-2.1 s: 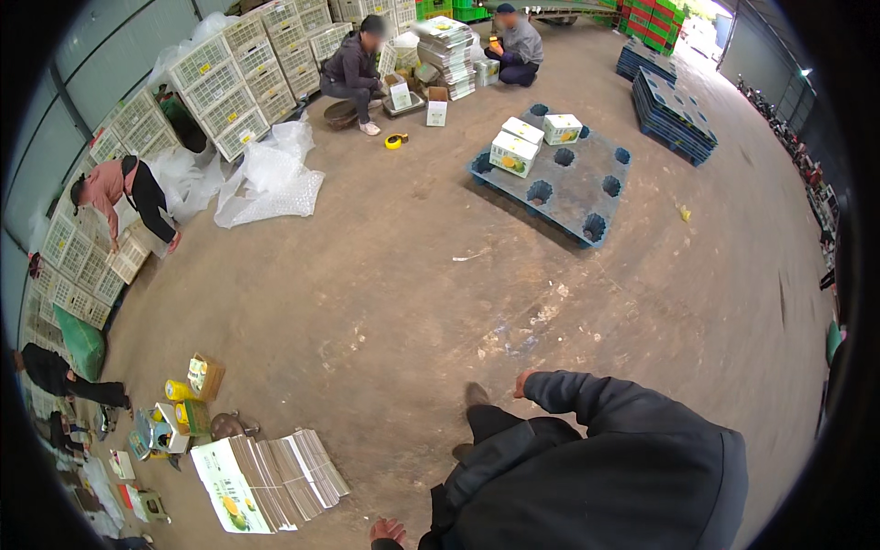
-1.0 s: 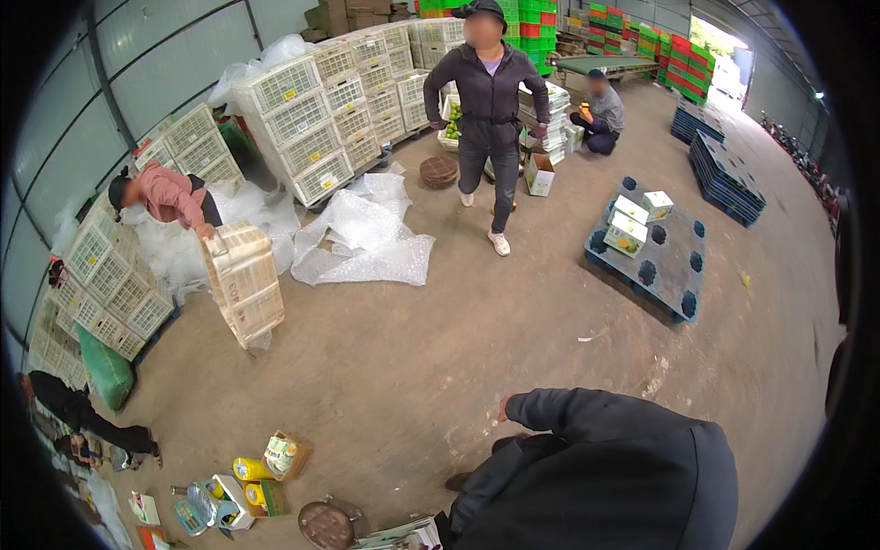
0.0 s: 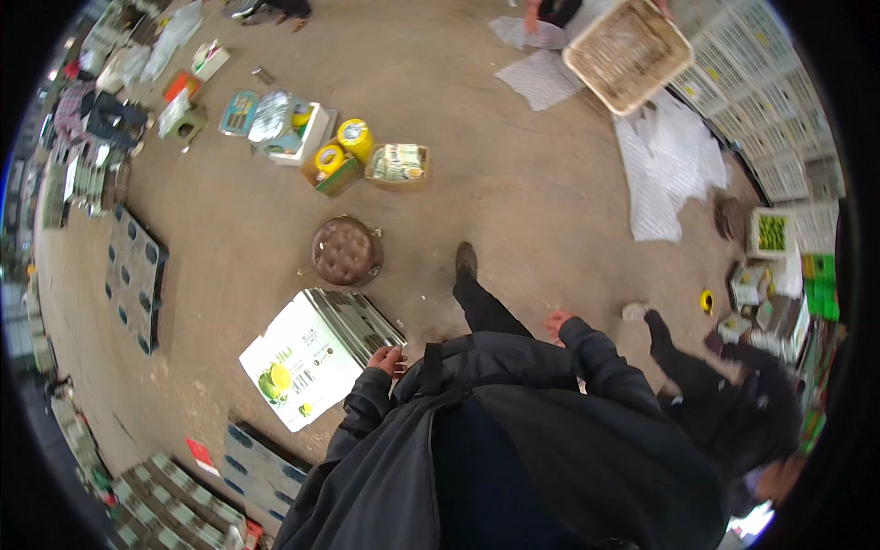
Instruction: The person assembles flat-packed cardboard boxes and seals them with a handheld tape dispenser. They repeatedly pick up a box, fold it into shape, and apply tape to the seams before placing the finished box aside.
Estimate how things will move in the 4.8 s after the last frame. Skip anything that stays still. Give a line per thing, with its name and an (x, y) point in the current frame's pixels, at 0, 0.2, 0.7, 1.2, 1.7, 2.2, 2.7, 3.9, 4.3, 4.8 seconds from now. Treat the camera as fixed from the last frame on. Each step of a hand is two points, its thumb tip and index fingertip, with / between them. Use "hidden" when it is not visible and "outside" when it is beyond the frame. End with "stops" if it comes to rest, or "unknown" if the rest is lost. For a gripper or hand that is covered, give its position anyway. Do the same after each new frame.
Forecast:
left hand: (395, 346)/(397, 351) (384, 319)/(389, 326) (368, 321)/(373, 327) (357, 315)/(363, 321) (359, 320)/(367, 324) (377, 333)/(385, 337) (415, 374)/(423, 377) (372, 478)/(380, 476) (325, 473)/(330, 472) (255, 446)/(257, 446)
right hand: (542, 323)/(542, 325) (544, 291)/(545, 292) (508, 231)/(512, 229) (485, 231)/(493, 233) (467, 220)/(473, 220) (457, 206)/(463, 206) (417, 205)/(423, 203) (342, 380)/(338, 358) (351, 400)/(356, 382) (344, 434)/(357, 420)

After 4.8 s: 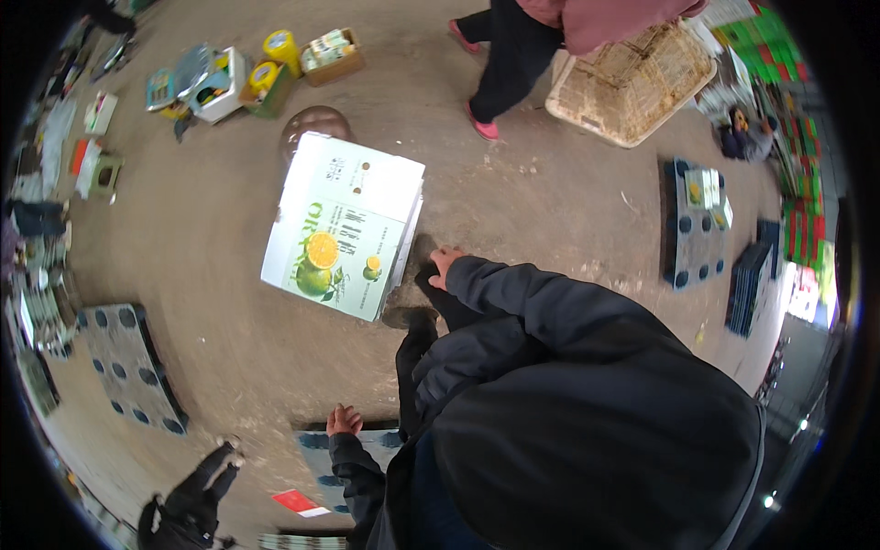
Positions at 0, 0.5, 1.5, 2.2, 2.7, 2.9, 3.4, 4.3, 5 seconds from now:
bundle of flat cardboard boxes with orange print: (344, 227) (344, 227) (347, 217) (284, 234) (257, 251) (258, 239) (226, 253) (159, 307) (168, 289)
left hand: (337, 404)/(339, 406) (292, 356)/(293, 357) (310, 245)/(284, 244) (248, 272)/(234, 268) (229, 302)/(214, 297) (236, 294)/(218, 288) (212, 288)/(199, 284) (161, 350)/(153, 352) (166, 325)/(159, 332)
right hand: (431, 280)/(433, 257) (428, 268)/(436, 252) (399, 224)/(416, 227) (324, 234)/(349, 230) (282, 241)/(308, 228) (289, 232)/(304, 230) (255, 227)/(282, 223) (155, 286)/(170, 284) (171, 262)/(188, 262)

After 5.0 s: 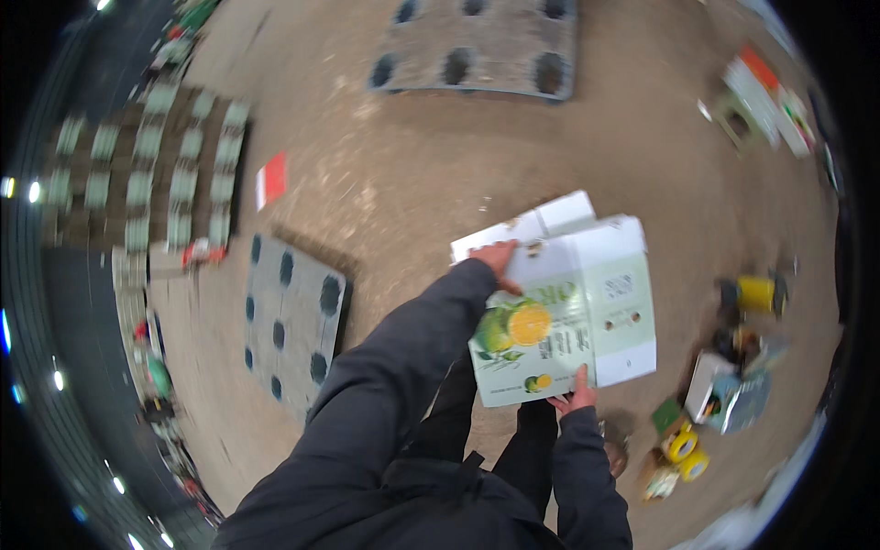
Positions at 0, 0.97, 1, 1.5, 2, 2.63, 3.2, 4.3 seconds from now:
bundle of flat cardboard boxes with orange print: (561, 309) (546, 298) stops
left hand: (515, 295)/(512, 243) (408, 448)/(389, 442) (407, 455)/(390, 451) (506, 499)/(504, 496) (417, 513)/(416, 511) (397, 500)/(409, 499) (372, 486)/(387, 482) (363, 465)/(364, 453)
right hand: (582, 366)/(570, 367) (561, 377)/(575, 380) (559, 375)/(572, 377) (583, 415)/(581, 403) (424, 444)/(435, 435) (311, 413)/(316, 409) (268, 396)/(269, 390) (353, 511)/(352, 507)

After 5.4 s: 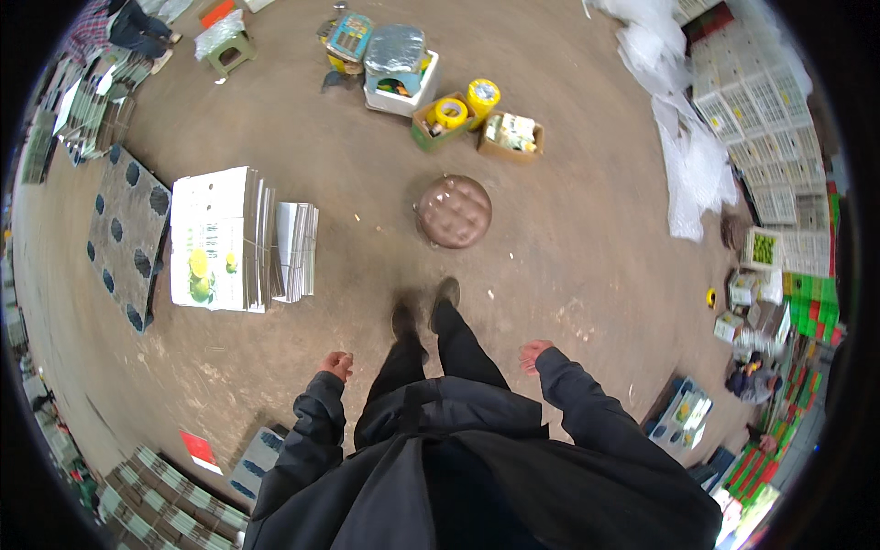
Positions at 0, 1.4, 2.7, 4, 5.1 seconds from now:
round brown padded stool: (454, 210) (454, 210) (454, 210) (482, 95) (496, 76)
small blue stool with foil-covered seat: (395, 55) (394, 57) (389, 166) (362, 134) (465, 196)
left hand: (349, 354)/(348, 356) (368, 228)/(350, 219) (387, 196)/(370, 184) (370, 132)/(352, 133) (464, 215)/(447, 215)
right hand: (519, 352)/(519, 352) (409, 51)/(409, 55) (428, 140)/(419, 122) (510, 93)/(509, 82) (523, 82)/(520, 88)

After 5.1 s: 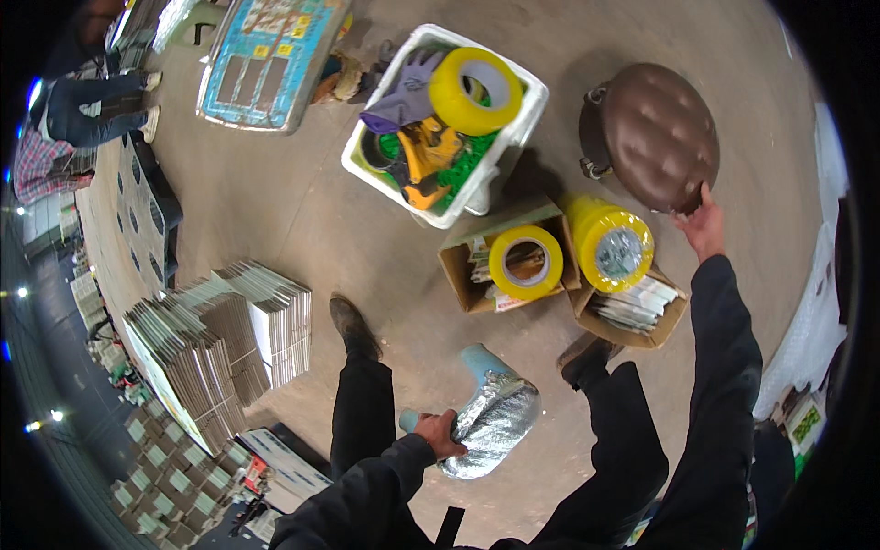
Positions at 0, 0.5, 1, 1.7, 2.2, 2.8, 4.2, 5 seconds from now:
round brown padded stool: (657, 137) (629, 113) stops
small blue stool with foil-covered seat: (484, 417) (456, 373) (432, 364) stops
pair of blue and black work gloves: (374, 71) (374, 71) (399, 95) (325, 282) (318, 290) (318, 285) (189, 429) outside
curved-blade knife: hidden hidden hidden hidden hidden hidden (301, 294) (132, 483)
left hand: (465, 450)/(451, 422) (437, 376)/(443, 357) (396, 437)/(390, 389) (339, 332)/(294, 282) (330, 328)/(326, 314) (340, 327)/(334, 307) (204, 453)/(197, 444) outside/(406, 549)
right hand: (702, 183)/(690, 181) (498, 109)/(502, 72) (396, 83)/(396, 57) (353, 274)/(347, 255) (353, 84)/(358, 79) (388, 27)/(389, 26) (315, 332)/(316, 310) (152, 491)/(159, 496)

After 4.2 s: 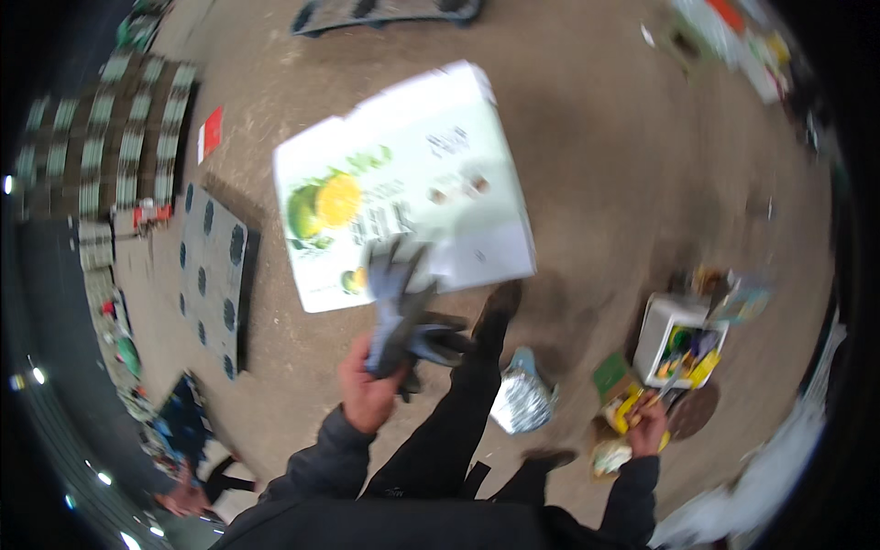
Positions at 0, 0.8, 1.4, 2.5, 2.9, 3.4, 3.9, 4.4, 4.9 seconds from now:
bundle of flat cardboard boxes with orange print: (406, 192) (406, 192) (406, 192) (406, 192) (406, 192) (406, 192) (406, 192) (406, 192) (535, 198)
pair of blue and black work gloves: (408, 313) (347, 490) (286, 431) (240, 215) (267, 84) (279, 88) (311, 54) (504, 78) (562, 87)
curved-blade knife: (663, 390) (559, 502) (520, 514) (379, 268) (347, 255) (386, 248) (490, 273) (465, 273) (462, 244)
left hand: (403, 362)/(398, 340) (339, 498)/(333, 487) (282, 446)/(278, 436) (226, 232)/(232, 215) (246, 94)/(256, 83) (257, 84)/(268, 74) (285, 55)/(302, 39) (490, 65)/(506, 56) (544, 85)/(568, 79)
right hand: (646, 404)/(648, 392) (528, 498)/(542, 502) (493, 508)/(497, 510) (348, 285)/(370, 294) (323, 261)/(341, 275) (363, 250)/(379, 260) (457, 269)/(471, 283) (430, 265)/(441, 276) (429, 235)/(441, 252)

